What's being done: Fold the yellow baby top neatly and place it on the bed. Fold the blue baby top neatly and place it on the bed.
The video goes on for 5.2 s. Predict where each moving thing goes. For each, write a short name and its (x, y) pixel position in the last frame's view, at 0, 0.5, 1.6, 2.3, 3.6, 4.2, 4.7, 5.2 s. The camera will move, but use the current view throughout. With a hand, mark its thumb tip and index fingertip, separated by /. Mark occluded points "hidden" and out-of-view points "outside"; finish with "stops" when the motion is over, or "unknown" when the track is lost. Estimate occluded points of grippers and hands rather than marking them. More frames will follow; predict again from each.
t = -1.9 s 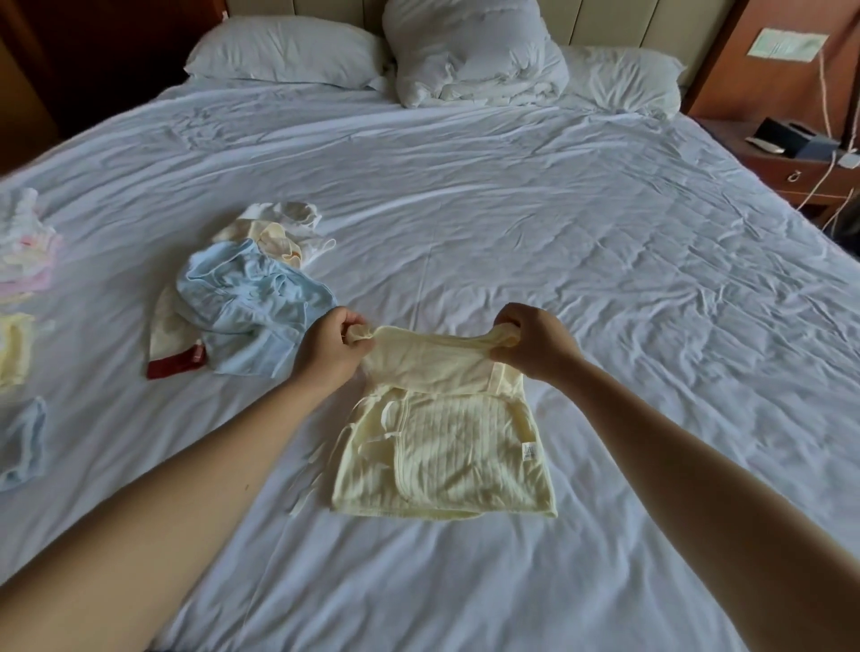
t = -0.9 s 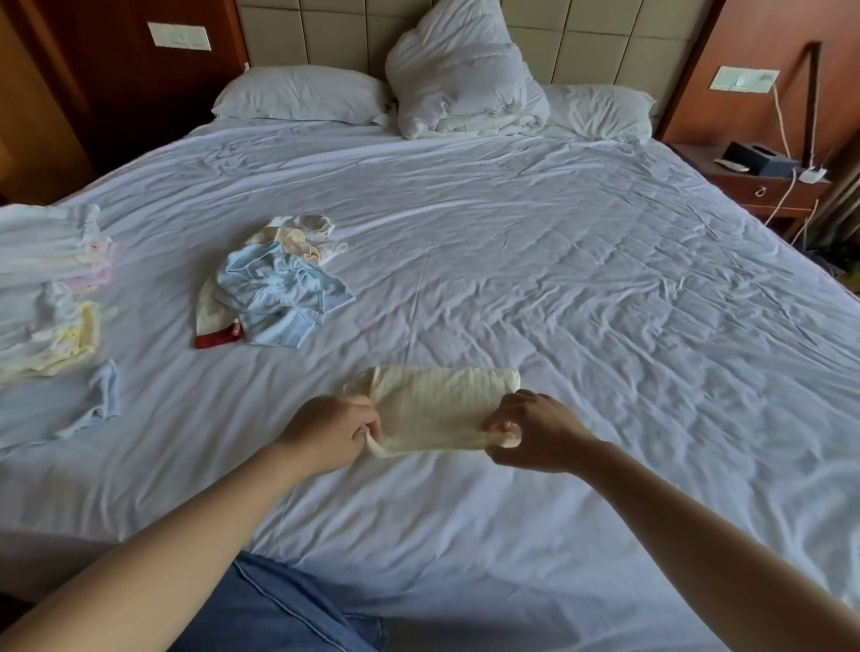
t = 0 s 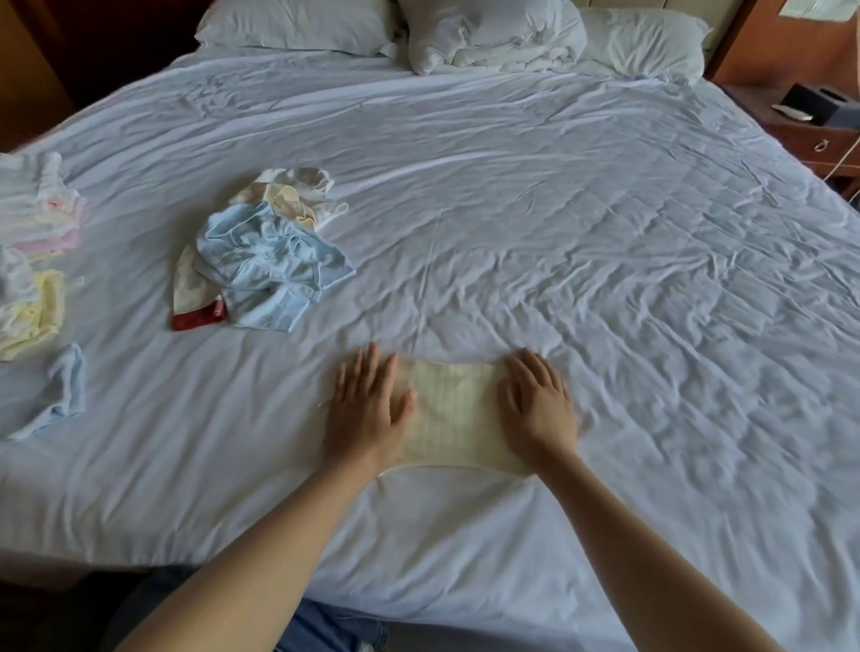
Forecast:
yellow baby top: (453, 414) (457, 416) outside outside outside stops
light blue baby top: (270, 263) (270, 263) (270, 263) (270, 263) (270, 263) (239, 254) (260, 275) (225, 370)
left hand: (409, 392)/(390, 354) (392, 393)/(371, 386) outside outside (219, 296)/(223, 269) (228, 282)/(235, 281) (219, 262)/(219, 272) (226, 205)/(216, 217)
right hand: (504, 381)/(510, 355) (517, 393)/(532, 360) (23, 322)/(29, 296) (49, 353)/(58, 338) (256, 271)/(257, 245) (243, 262)/(240, 263) (232, 165)/(221, 184) (375, 68)/(388, 76)

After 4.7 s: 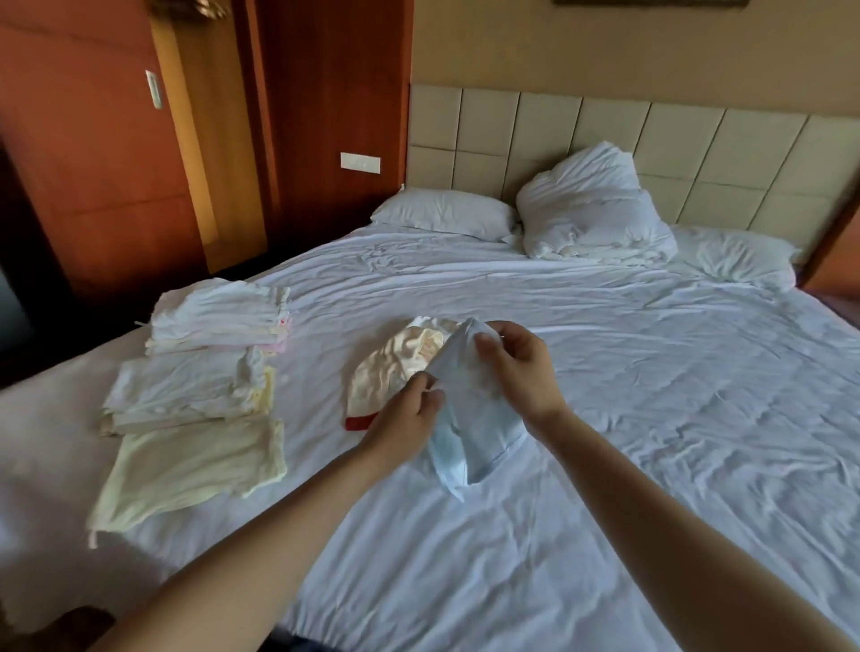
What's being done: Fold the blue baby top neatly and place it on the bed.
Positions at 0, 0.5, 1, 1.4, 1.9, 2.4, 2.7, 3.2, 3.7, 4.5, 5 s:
light blue baby top: (473, 406) (498, 471) (508, 558) (494, 575) (496, 577) (513, 554) (521, 477) (545, 577) (511, 619) (495, 624) (497, 626)
left hand: (441, 391)/(440, 398) (521, 372)/(504, 375) (461, 489)/(485, 474) (443, 544)/(450, 545) (402, 594)/(437, 563) (432, 500)/(422, 511) (450, 375)/(437, 402) (472, 422)/(453, 443) (438, 492)/(447, 494) (459, 560)/(462, 538) (462, 553)/(458, 542)
right hand: (481, 337)/(473, 348) (623, 322)/(631, 326) (643, 490)/(635, 481) (495, 507)/(478, 504) (465, 535)/(470, 531) (507, 470)/(520, 481) (581, 394)/(601, 410) (622, 427)/(636, 457) (554, 530)/(552, 523) (540, 541)/(541, 543) (540, 541)/(541, 543)

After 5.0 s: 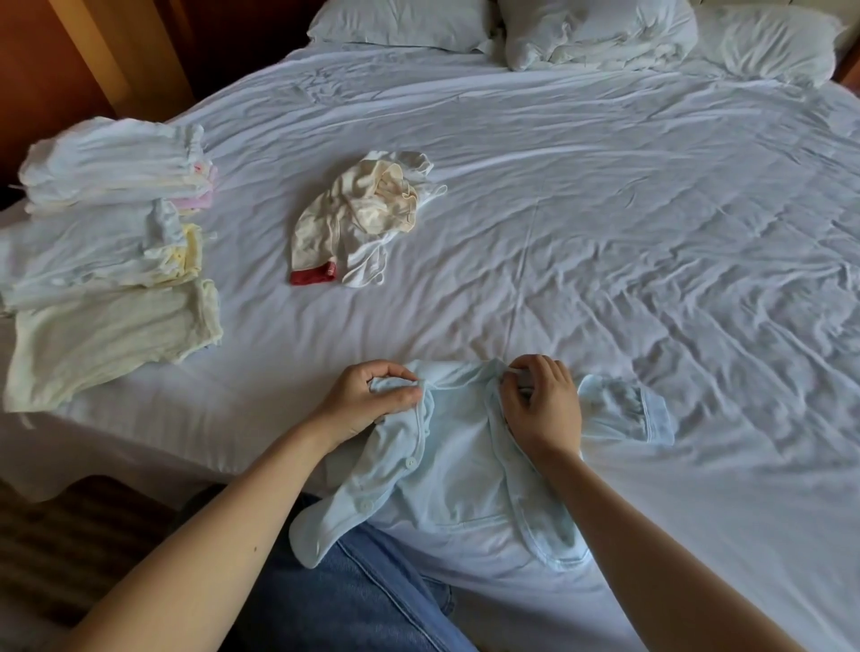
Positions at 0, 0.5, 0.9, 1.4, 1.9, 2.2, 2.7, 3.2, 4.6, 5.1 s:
light blue baby top: (464, 454) (469, 443) (482, 373) (571, 282) (615, 401) (586, 438) (537, 391) (530, 395) (519, 370) (529, 377)
left hand: (423, 392)/(419, 383) (408, 330)/(408, 330) (397, 196)/(391, 202) (461, 8)/(420, 34) (534, 138)/(499, 142) (521, 205)/(499, 213) (499, 264)/(486, 271) (495, 289)/(484, 280) (470, 418)/(445, 403) (421, 430)/(432, 431)
right hand: (509, 373)/(512, 376) (527, 361)/(523, 368) (595, 250)/(590, 265) (779, 59)/(781, 53) outside (758, 238)/(788, 256) (601, 282)/(608, 289) (582, 300)/(588, 296) (519, 394)/(524, 385) (551, 446)/(532, 440)

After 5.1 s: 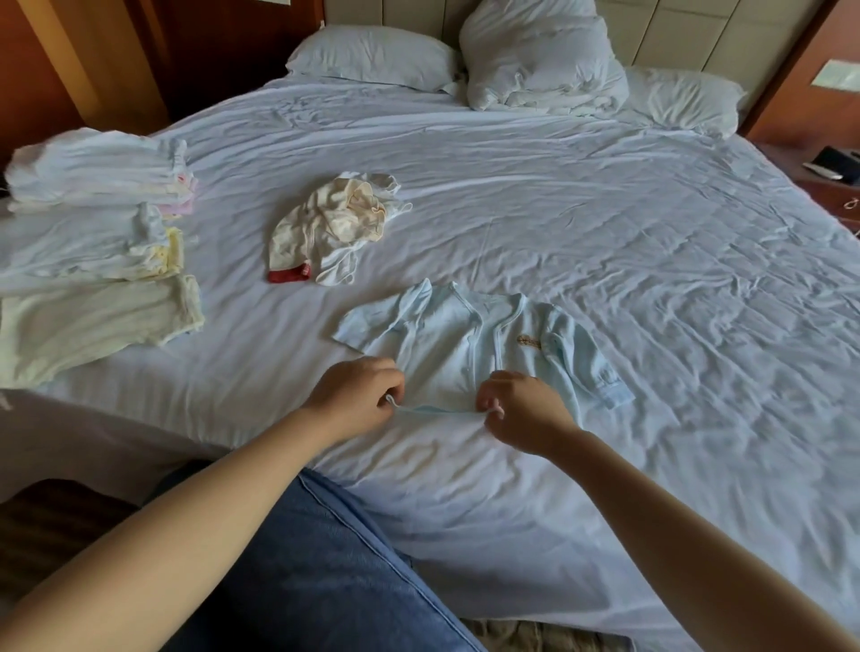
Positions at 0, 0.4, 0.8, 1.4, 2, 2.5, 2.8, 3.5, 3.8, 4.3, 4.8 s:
left hand: (384, 399)/(394, 400) (389, 413)/(399, 407) (388, 404)/(402, 402) (454, 379)/(454, 383) (486, 393)/(473, 378) (514, 390)/(491, 394) (512, 390)/(472, 392) (492, 416)/(483, 402) (471, 422)/(485, 405) (491, 396)/(480, 403) (556, 375)/(559, 367)
right hand: (494, 412)/(479, 408) (452, 421)/(457, 399) (476, 401)/(463, 399) (501, 345)/(488, 337) (473, 317)/(477, 319) (503, 334)/(489, 332) (501, 319)/(502, 315) (529, 366)/(527, 359) (535, 438)/(532, 407) (569, 406)/(562, 394) (647, 387)/(629, 379)

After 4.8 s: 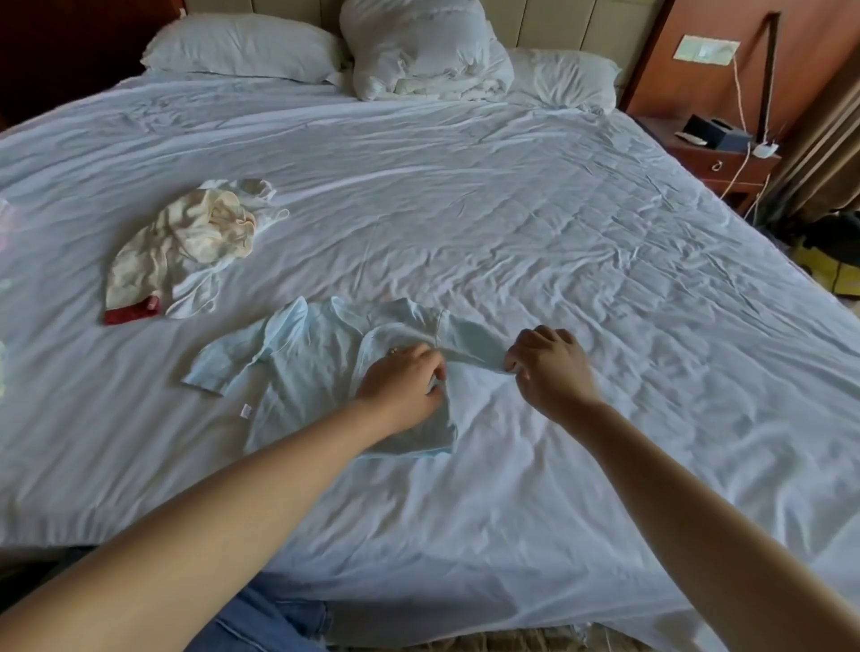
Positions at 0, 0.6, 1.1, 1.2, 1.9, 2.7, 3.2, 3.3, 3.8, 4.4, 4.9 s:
light blue baby top: (352, 376) (361, 373) (369, 388) (370, 388) (357, 380) (359, 380) (359, 388) (360, 389) (363, 386) (342, 376) (341, 372)
left hand: (437, 383)/(441, 373) (452, 331)/(446, 316) (424, 308)/(428, 295) (420, 297)/(429, 297) (441, 331)/(442, 317) (396, 288)/(411, 302) (349, 320)/(352, 298) (343, 327)/(355, 302) (361, 349)/(362, 318) (198, 388)/(218, 356) (200, 367)/(209, 366)
right hand: (531, 379)/(513, 373) (527, 355)/(527, 329) (456, 324)/(453, 303) (462, 322)/(452, 303) (490, 341)/(497, 321) (409, 276)/(417, 289) (414, 324)/(401, 311) (402, 337)/(400, 320) (386, 350)/(399, 315) (256, 359)/(241, 334) (235, 361)/(233, 349)

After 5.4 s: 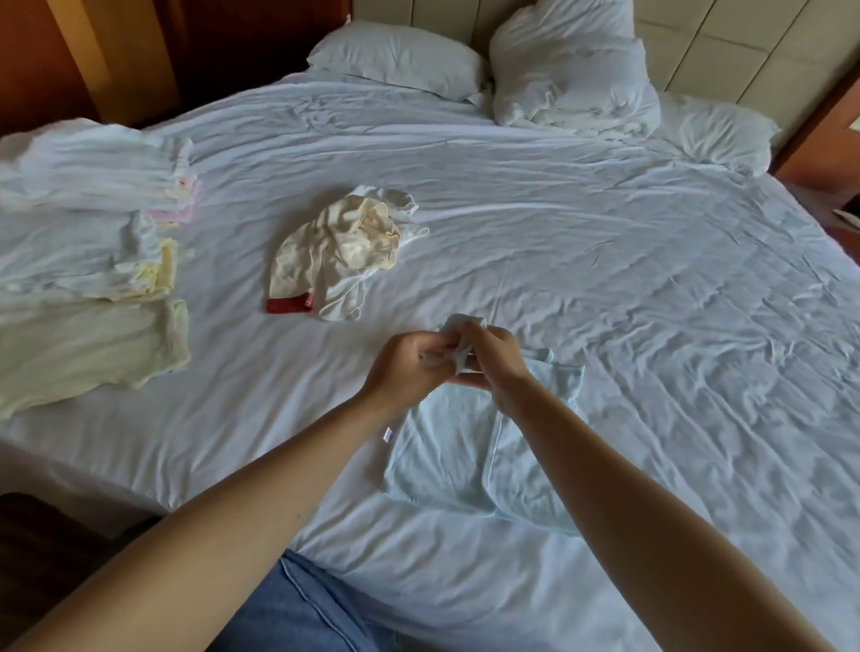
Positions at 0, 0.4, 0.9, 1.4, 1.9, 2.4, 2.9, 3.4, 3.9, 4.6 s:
light blue baby top: (484, 433) (494, 432) (496, 434) (489, 432) (488, 437) (497, 409) (496, 448) stops
left hand: (462, 361)/(472, 352) (461, 380)/(462, 356) (484, 377)/(479, 371) (471, 377)/(450, 346) (454, 347)/(443, 332) (453, 316)/(450, 307) (418, 435)/(429, 434) (407, 439)/(426, 453) (475, 443)/(468, 412) (439, 423)/(427, 390)
right hand: (455, 330)/(443, 336) (543, 358)/(542, 339) (535, 378)/(529, 357) (521, 391)/(509, 363) (536, 387)/(552, 366) (563, 354)/(572, 348) (580, 478)/(562, 463) (564, 501)/(548, 489) (522, 444)/(517, 404) (559, 450)/(583, 415)

